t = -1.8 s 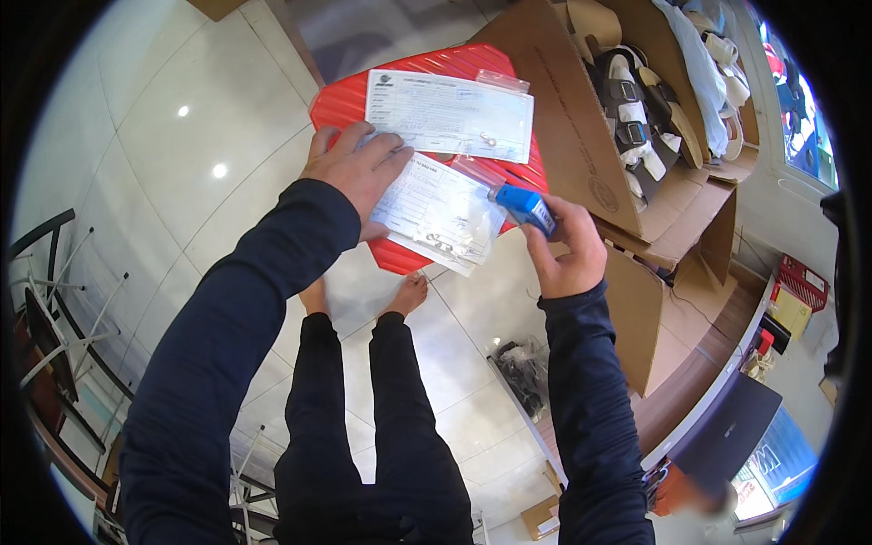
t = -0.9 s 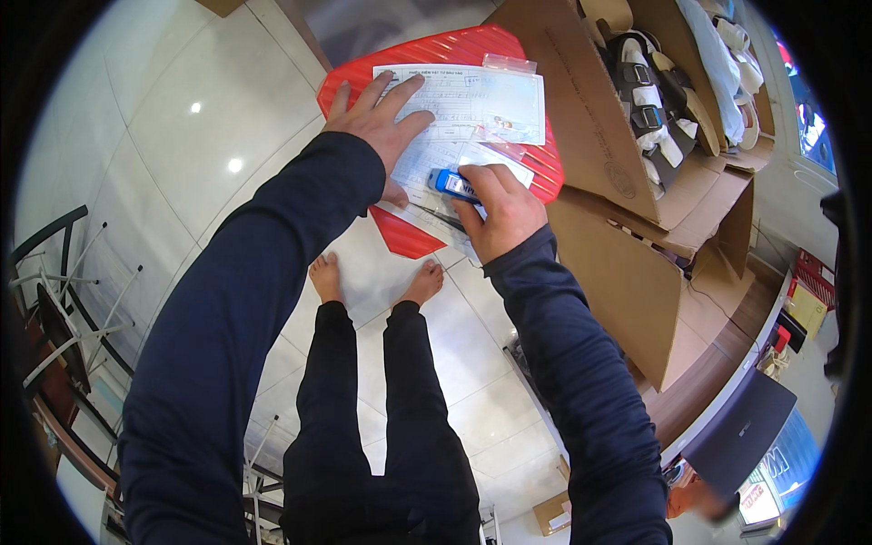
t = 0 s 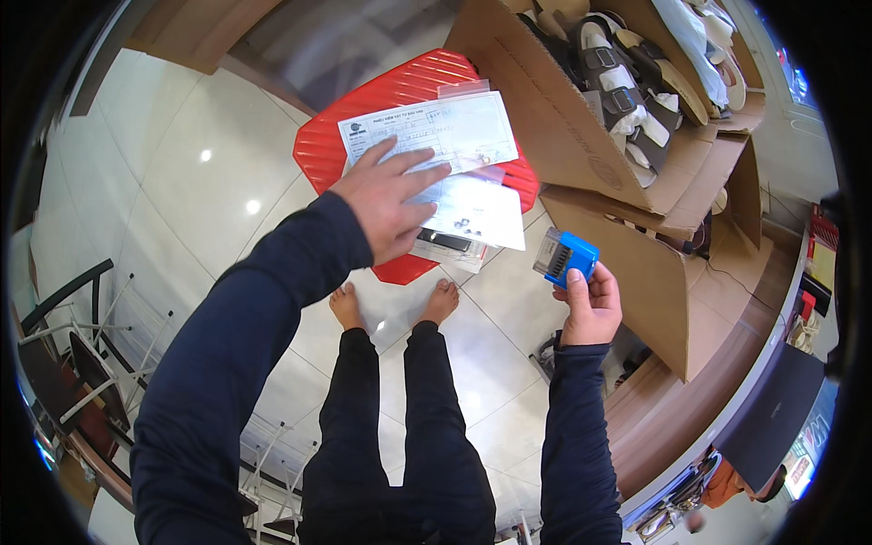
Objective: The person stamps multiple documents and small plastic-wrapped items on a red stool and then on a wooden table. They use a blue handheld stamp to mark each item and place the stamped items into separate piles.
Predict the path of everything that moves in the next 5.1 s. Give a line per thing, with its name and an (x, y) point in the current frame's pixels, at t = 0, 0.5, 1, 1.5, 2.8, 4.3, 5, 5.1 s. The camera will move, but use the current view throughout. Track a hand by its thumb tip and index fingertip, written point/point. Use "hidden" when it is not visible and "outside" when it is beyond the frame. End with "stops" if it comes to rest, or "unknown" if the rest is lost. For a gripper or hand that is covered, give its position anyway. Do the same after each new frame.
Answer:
blue handheld stamp: (567, 259) (563, 256) (525, 230) (564, 225) (420, 228) (427, 221) (410, 218) (410, 216)
paper form with bagged small metal parts: (461, 207) (433, 114) (418, 108) stops
paper form with bagged black swatch: (447, 247) (447, 247) (408, 221) (425, 216) (405, 227) stops
left hand: (408, 225)/(436, 203) (414, 159)/(418, 132) (379, 250)/(376, 209) (400, 244)/(400, 180) (372, 257)/(365, 205) unknown
right hand: (572, 270)/(583, 260) (566, 272)/(579, 257) (528, 246)/(548, 225) (568, 241)/(584, 227) (434, 244)/(425, 212) (443, 239)/(432, 206) (424, 233)/(415, 204) (427, 229)/(418, 199)

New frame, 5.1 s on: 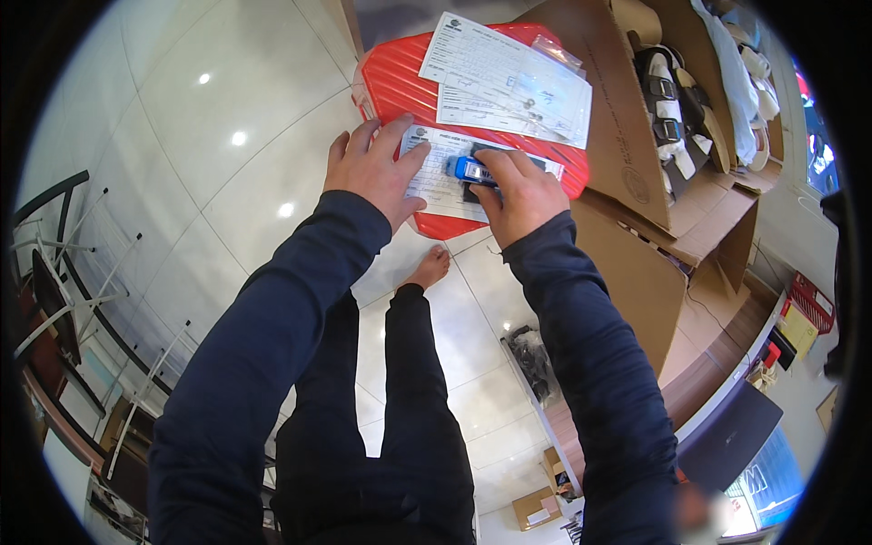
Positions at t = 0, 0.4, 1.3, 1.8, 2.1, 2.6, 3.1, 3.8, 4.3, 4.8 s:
blue handheld stamp: (469, 170) (520, 301) (481, 163) (497, 166) (492, 180) (491, 197) (493, 200) (483, 199) (480, 199) (490, 330)
paper form with bagged black swatch: (476, 187) (476, 187) (476, 187) (476, 187) (476, 187) (476, 187) (476, 187) (476, 187) (476, 187) (493, 183)
left hand: (409, 201)/(418, 146) (410, 213)/(433, 133) (407, 210)/(426, 148) (413, 212)/(426, 154) (413, 215)/(424, 159) (429, 230)/(434, 180) (434, 227)/(436, 181) (434, 230)/(436, 183) (430, 228)/(434, 183) (430, 239)/(440, 165)
right hand: (482, 188)/(484, 155) (518, 318)/(538, 300) (482, 181)/(490, 146) (495, 170)/(525, 169) (480, 187)/(516, 198) (477, 207)/(511, 207) (481, 211)/(512, 208) (472, 205)/(496, 203) (469, 202)/(494, 197) (484, 343)/(505, 331)

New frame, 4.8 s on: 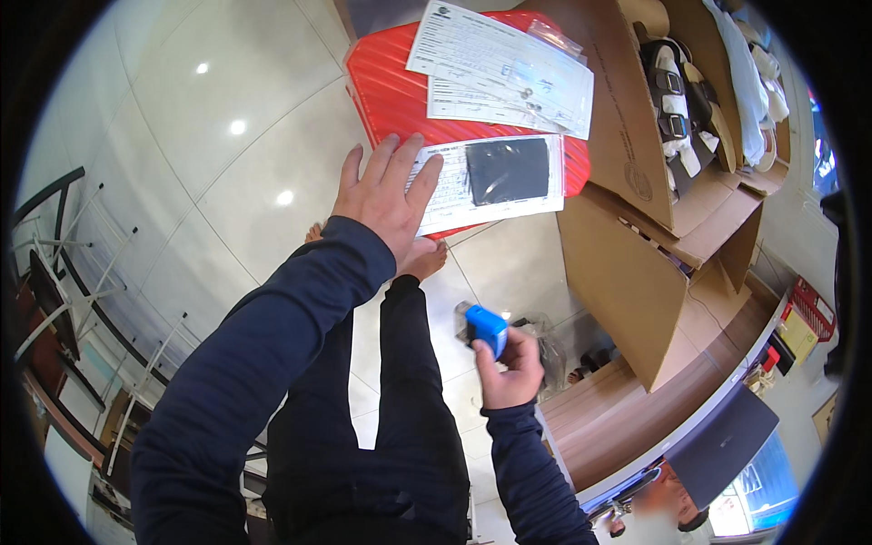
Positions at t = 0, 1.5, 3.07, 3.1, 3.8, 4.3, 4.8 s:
blue handheld stamp: (482, 328) (473, 378) (81, 378) (71, 391) hidden hidden hidden
paper form with bagged black swatch: (485, 180) (530, 106) (97, 481) (104, 479) (88, 417) (99, 410) hidden
left hand: (421, 234)/(431, 158) (445, 152)/(462, 60) (108, 483)/(108, 476) (113, 482)/(113, 476) (99, 427)/(101, 421) (101, 442)/(102, 440) unknown
right hand: (476, 342)/(498, 330) (453, 381)/(469, 370) (118, 285)/(118, 257) (99, 300)/(97, 272) (39, 358)/(41, 336) (52, 381)/(42, 364) (46, 249)/(39, 217)

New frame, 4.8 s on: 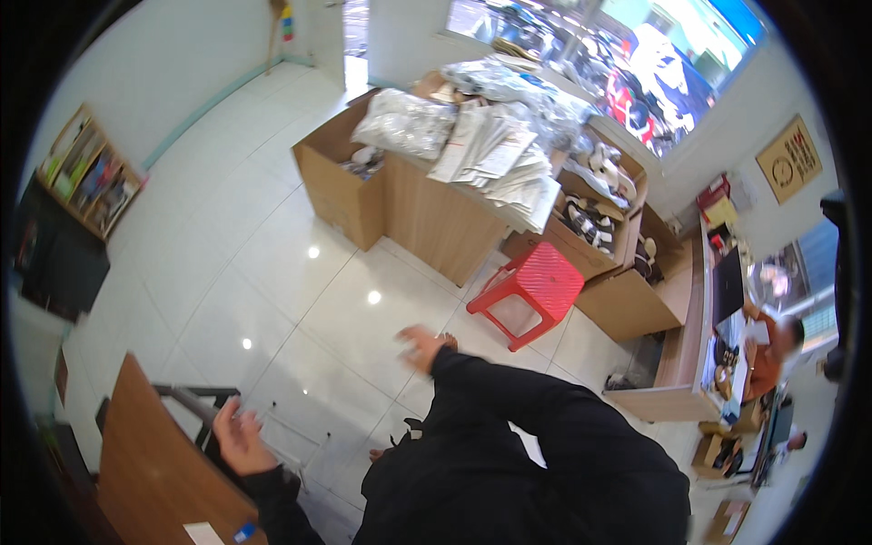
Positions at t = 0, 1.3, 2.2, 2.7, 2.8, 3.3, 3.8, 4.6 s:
thick bundle of forms with bagged samples: (496, 161) (505, 155) (501, 147) (498, 136) (496, 134) (491, 140) (467, 130) (398, 93)
left hand: (243, 417)/(231, 401) (429, 162)/(419, 174) (435, 146)/(434, 157) (435, 136)/(445, 156) (432, 132)/(449, 154) (432, 147)/(435, 160) (408, 157)/(402, 166) (380, 138)/(343, 144)
right hand: (401, 356)/(397, 337) (523, 196)/(520, 215) (485, 182)/(519, 179) (479, 154)/(506, 160) (470, 160)/(505, 160) (476, 156)/(495, 157) (465, 162)/(491, 147) (415, 167)/(404, 155)

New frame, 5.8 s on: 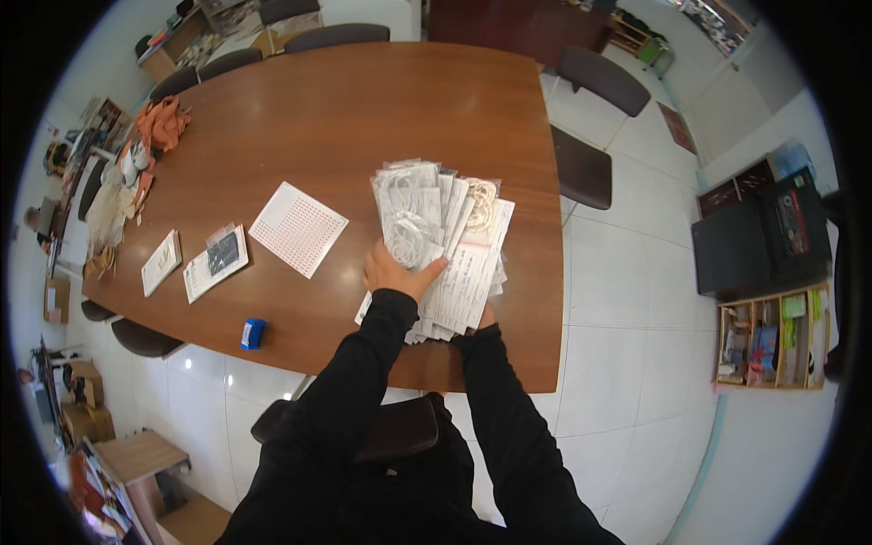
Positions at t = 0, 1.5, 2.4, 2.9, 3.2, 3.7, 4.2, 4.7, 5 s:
blue handheld stamp: (252, 334) (252, 334) (252, 334) (260, 339) (347, 377) (313, 364) (257, 328) (298, 347) (295, 354)
paper form with bagged black swatch: (215, 263) (215, 263) (187, 264) stops
thick bundle of forms with bagged samples: (439, 245) (412, 246) stops
paper form with bagged white cord: hidden (366, 328) (361, 320) (311, 307) (315, 318) (259, 332) (257, 330) (260, 332) (263, 332)
white sheet of red stickers: (298, 229) (284, 215) stops
left hand: (443, 266)/(388, 243) (331, 271)/(318, 246) (229, 277)/(212, 249) (281, 364)/(281, 321) (308, 395)/(311, 345) (260, 359)/(263, 343) (263, 365)/(260, 343) (272, 367)/(274, 344) (275, 364)/(278, 343)
right hand: (476, 279)/(459, 271) (374, 350)/(380, 312) (344, 361)/(367, 335) (278, 348)/(303, 334) (360, 376)/(374, 377) (325, 368)/(344, 362) (275, 338)/(286, 318) (312, 348)/(329, 342) (314, 348)/(319, 347)

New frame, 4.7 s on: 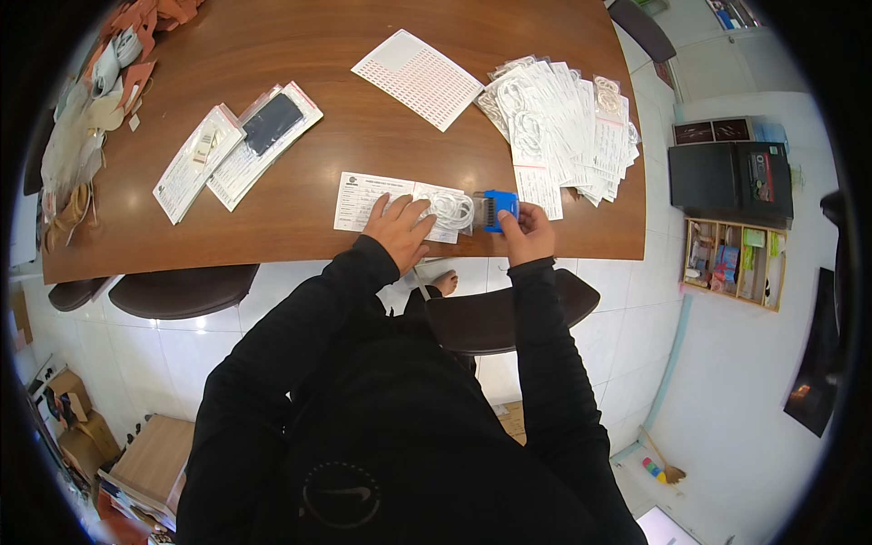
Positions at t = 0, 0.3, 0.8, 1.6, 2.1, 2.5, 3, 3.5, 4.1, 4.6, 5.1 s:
blue handheld stamp: (497, 211) (468, 222) (456, 205) (459, 202) (440, 187) (436, 175) (482, 204) (478, 212) (478, 212) (433, 191) (427, 198)
left hand: (420, 247)/(430, 217) (418, 244)/(428, 217) (415, 233)/(421, 219) (417, 234)/(419, 217) (399, 237)/(398, 216) (400, 235)/(395, 211) (416, 235)/(418, 202) (404, 231)/(412, 200) (398, 243)/(415, 205) (381, 233)/(383, 210) (384, 230)/(387, 209)
right hand: (501, 213)/(510, 206) (482, 215)/(475, 216) (455, 211)/(472, 193) (452, 209)/(469, 197) (443, 200)/(450, 175) (440, 185)/(443, 160) (487, 209)/(498, 194) (487, 219)/(499, 205) (487, 220)/(499, 206) (435, 204)/(440, 179) (428, 210)/(427, 187)

